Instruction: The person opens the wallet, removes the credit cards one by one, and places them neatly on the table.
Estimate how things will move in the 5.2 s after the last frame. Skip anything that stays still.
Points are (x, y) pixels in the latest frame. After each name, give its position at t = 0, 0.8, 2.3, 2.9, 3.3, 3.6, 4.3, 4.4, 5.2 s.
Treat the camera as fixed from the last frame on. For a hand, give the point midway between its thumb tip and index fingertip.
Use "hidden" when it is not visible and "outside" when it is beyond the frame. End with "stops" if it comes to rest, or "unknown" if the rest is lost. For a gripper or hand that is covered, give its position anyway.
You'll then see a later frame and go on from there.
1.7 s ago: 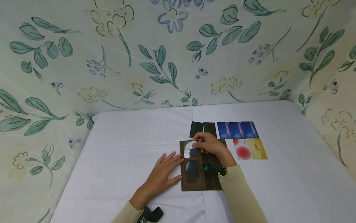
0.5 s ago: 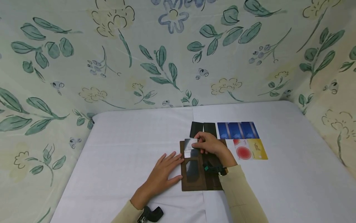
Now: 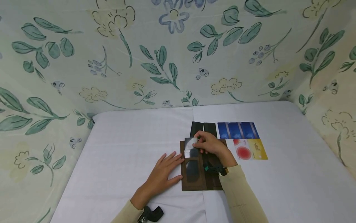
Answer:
black card: (191, 147) (191, 147) (190, 144) (190, 143) (190, 143) (190, 143) (188, 140) stops

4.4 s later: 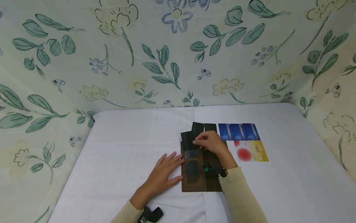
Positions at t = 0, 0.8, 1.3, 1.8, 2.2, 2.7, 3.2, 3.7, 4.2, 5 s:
black card: (189, 141) (189, 140) (191, 136) (187, 132) (185, 134) (183, 132) stops
right hand: (197, 142) (198, 144) (199, 141) (195, 136) (193, 138) (193, 139) (195, 138) (194, 136) (194, 137) (195, 139)

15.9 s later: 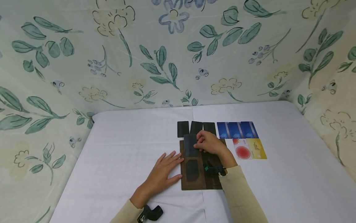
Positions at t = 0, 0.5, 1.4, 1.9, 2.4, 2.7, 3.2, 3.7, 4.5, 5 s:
black card: (191, 144) (190, 144) (189, 141) (189, 142) (189, 142) (189, 140) (185, 137) (177, 133) (171, 129) (170, 129)
right hand: (198, 143) (198, 142) (197, 142) (198, 145) (199, 145) (198, 144) (192, 139) (183, 136) (178, 131) (178, 132)

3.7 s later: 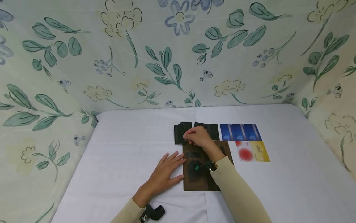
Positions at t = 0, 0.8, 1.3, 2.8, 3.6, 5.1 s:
black card: (180, 134) (174, 129) stops
right hand: (187, 136) (181, 132) (182, 133) (189, 134) (197, 143) (201, 152)

